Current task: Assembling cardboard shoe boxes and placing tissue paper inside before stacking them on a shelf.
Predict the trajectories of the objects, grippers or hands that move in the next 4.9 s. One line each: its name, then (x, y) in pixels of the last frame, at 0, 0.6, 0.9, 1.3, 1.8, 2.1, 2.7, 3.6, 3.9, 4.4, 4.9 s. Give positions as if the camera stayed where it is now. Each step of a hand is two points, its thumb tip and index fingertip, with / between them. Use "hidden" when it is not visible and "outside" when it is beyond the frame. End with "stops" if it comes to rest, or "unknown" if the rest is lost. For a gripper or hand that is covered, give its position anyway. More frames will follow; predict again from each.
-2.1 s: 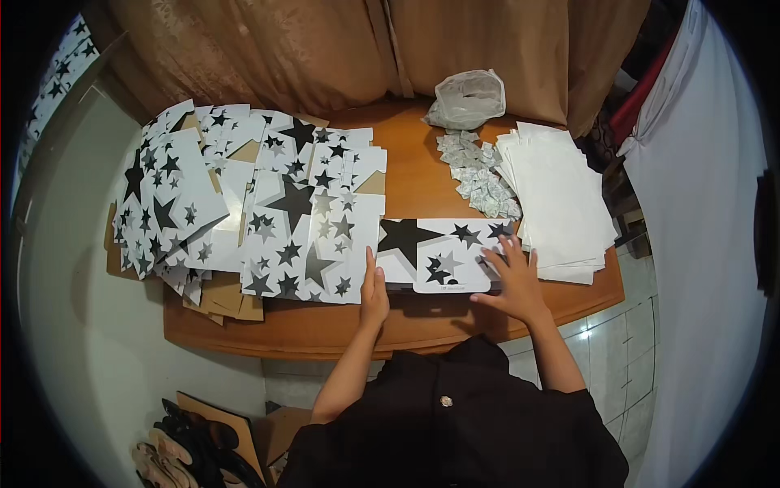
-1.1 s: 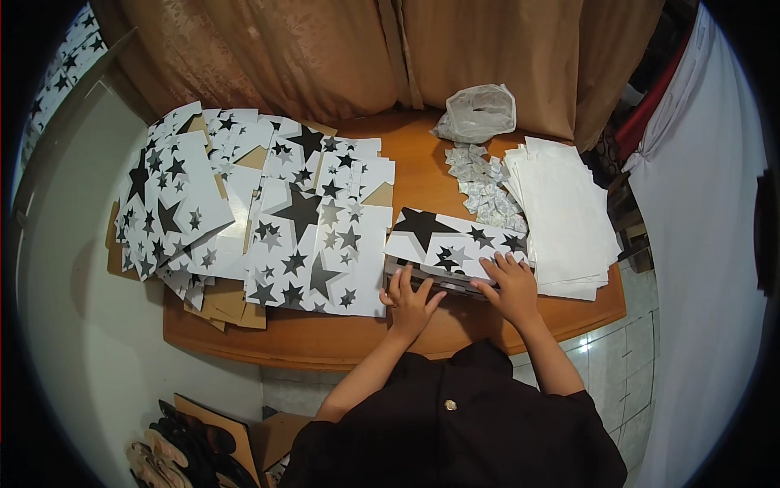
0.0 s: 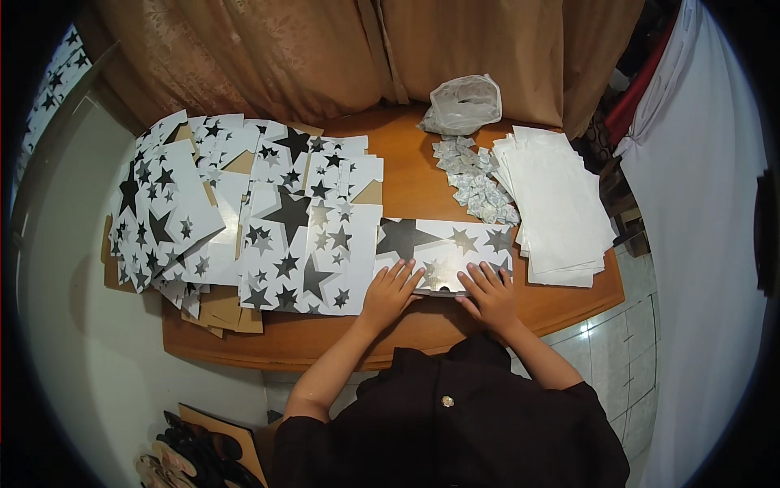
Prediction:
left hand: (419, 297)/(422, 270) (416, 295)/(420, 282) (417, 299)/(419, 286) (417, 299)/(419, 286) (421, 303)/(421, 291) (420, 303)/(420, 291) (439, 304)/(441, 285) (439, 308)/(442, 290) (441, 307)/(441, 289) stops
right hand: (462, 298)/(463, 275) (467, 295)/(465, 281) (467, 294)/(463, 283) (467, 293)/(461, 283) (454, 307)/(449, 301) (455, 307)/(450, 301) (458, 304)/(451, 299) (458, 307)/(456, 298) stops

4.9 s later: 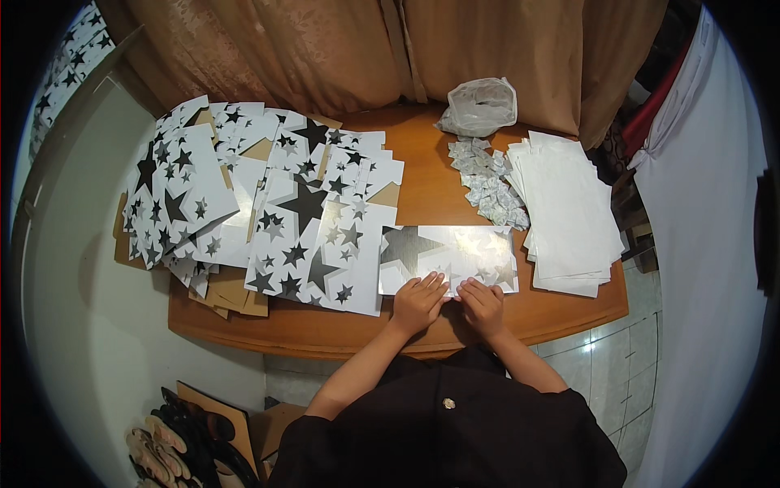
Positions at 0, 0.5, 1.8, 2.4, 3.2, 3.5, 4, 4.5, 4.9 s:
star-patterned shoe box: (448, 260) (448, 261) (452, 257) (455, 266) (457, 268) (456, 269) (454, 271) (451, 268) (456, 275)
left hand: (445, 298)/(447, 284) (449, 304)/(450, 297) (437, 296)/(443, 268) (442, 302)/(445, 282) (468, 298)/(476, 272) (453, 310)/(465, 286) (451, 315)/(461, 290) (453, 307)/(460, 287) (437, 280)/(447, 265)
right hand: (459, 298)/(461, 290) (471, 297)/(471, 280) (465, 306)/(466, 298) (458, 317)/(459, 314) (455, 319)/(463, 311) (461, 315)/(480, 306) (463, 308)/(480, 303) (484, 298)/(494, 279) (505, 275)/(516, 242)

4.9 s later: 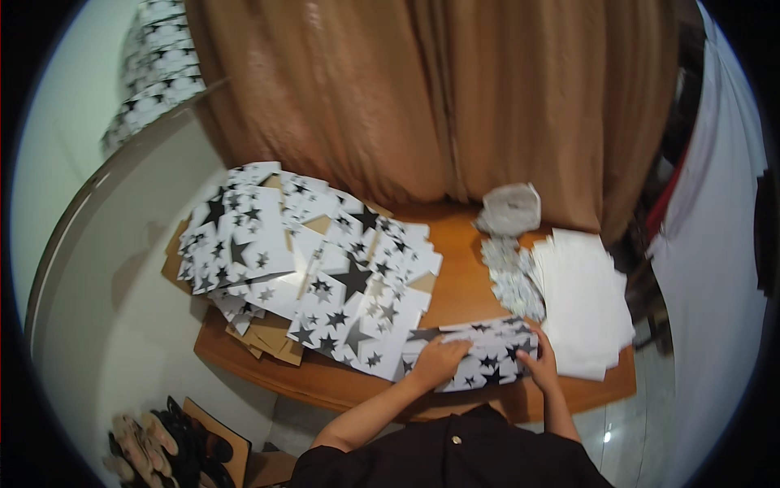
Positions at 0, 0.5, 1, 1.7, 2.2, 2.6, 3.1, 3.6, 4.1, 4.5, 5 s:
star-patterned shoe box: (475, 354) (429, 253) (241, 86) (155, 53) (159, 58) (157, 64) (147, 74) (130, 75) stops
star-patterned shoe box: (357, 312) (357, 312) (357, 312) (357, 312) (357, 312) (357, 312) (357, 312) (357, 312) (357, 312) (368, 314) (393, 280)
left hand: (459, 356)/(469, 345) (412, 340)/(412, 313) (164, 228)/(168, 200) (104, 195)/(99, 175) (105, 197)/(101, 177) (107, 196)/(102, 176) (105, 200)/(100, 181) (186, 271)/(183, 257) (361, 369)/(376, 351) (376, 375)/(389, 362) (316, 295)/(318, 288)
right hand: (517, 356)/(532, 329) (507, 286)/(526, 249) (259, 108)/(294, 58) (110, 78)/(116, 51) (120, 75)/(128, 51) (126, 92)/(128, 72) (110, 110)/(125, 82) (206, 210)/(199, 191) (386, 342)/(390, 332) (450, 350)/(452, 339) (495, 341)/(500, 327)

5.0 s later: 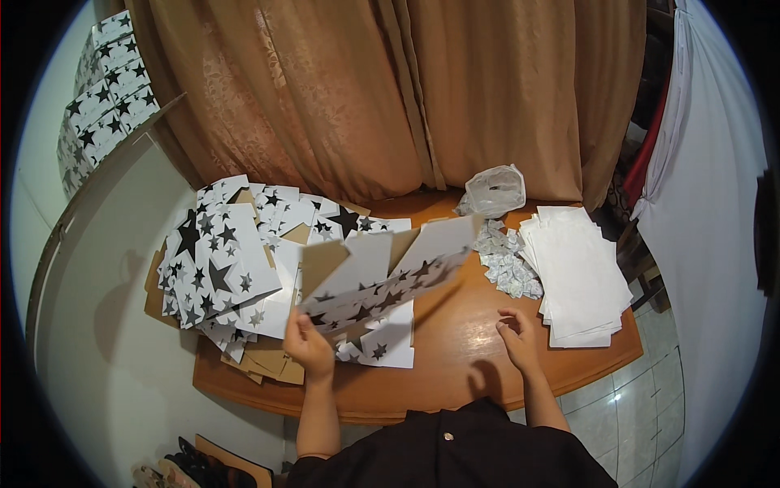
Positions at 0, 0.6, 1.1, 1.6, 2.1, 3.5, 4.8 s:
star-patterned shoe box: (384, 283) (445, 292) (458, 318) (467, 325) (460, 345) stops
left hand: (308, 313)/(307, 304) (328, 315)/(337, 308) (369, 321)/(398, 309) (399, 316)/(403, 307) (361, 327)/(372, 324) (379, 317)/(375, 317) (412, 314)/(403, 293)
right hand: (498, 327)/(500, 313) (549, 286)/(548, 274) (537, 317)/(524, 301) (533, 317)/(545, 296) (544, 364)/(547, 342) (515, 334)/(516, 332) (534, 361)/(533, 332)

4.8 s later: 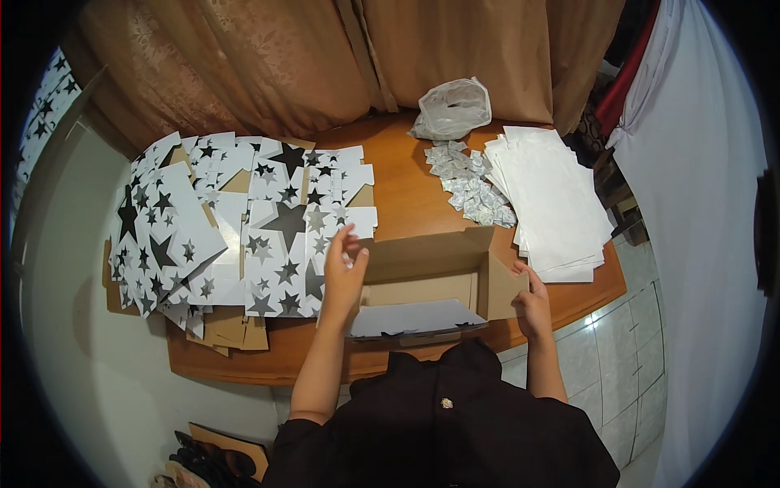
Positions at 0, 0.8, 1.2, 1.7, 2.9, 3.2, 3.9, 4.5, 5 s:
star-patterned shoe box: (429, 287) (432, 291) (438, 274) (442, 284) (440, 284) (441, 283) (439, 281) (442, 274) (440, 273)
left hand: (371, 256)/(358, 232) (431, 350)/(447, 290) (409, 255)/(401, 213) (409, 279)/(403, 252) (385, 291)/(348, 254) (395, 298)/(365, 253) (425, 325)/(426, 295) (427, 310)/(427, 290) (420, 310)/(424, 286)
right hand: (515, 299)/(511, 266) (519, 289)/(524, 246) (523, 286)/(531, 240) (514, 287)/(526, 245) (505, 272)/(512, 251) (511, 296)/(512, 270) (487, 289)/(487, 280) (513, 291)/(515, 279) (483, 300)/(481, 281)

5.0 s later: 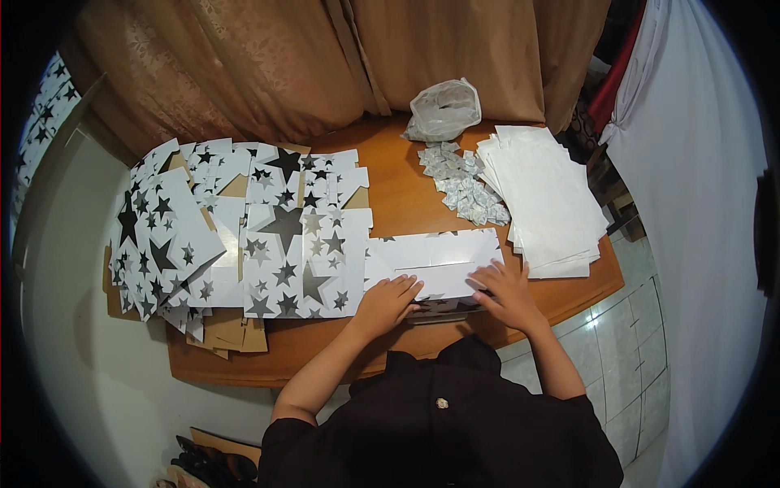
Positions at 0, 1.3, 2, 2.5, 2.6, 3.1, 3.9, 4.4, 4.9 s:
star-patterned shoe box: (435, 271) (425, 252) (432, 253) (429, 254) (431, 252) (432, 256) (410, 242) (416, 237) (414, 233)
left hand: (417, 308)/(420, 285) (412, 310)/(411, 299) (369, 251)/(370, 251) (370, 276)/(372, 260) (367, 278)/(374, 260) (379, 290)/(375, 259) (392, 310)/(386, 294) (396, 294)/(391, 270) (432, 279)/(435, 263)
right hand: (479, 297)/(476, 278) (484, 239)/(477, 208) (484, 286)/(487, 278) (495, 279)/(494, 255) (492, 283)/(491, 259) (486, 297)/(498, 263) (476, 266)/(481, 241) (532, 259)/(545, 241) (529, 255)/(533, 246)

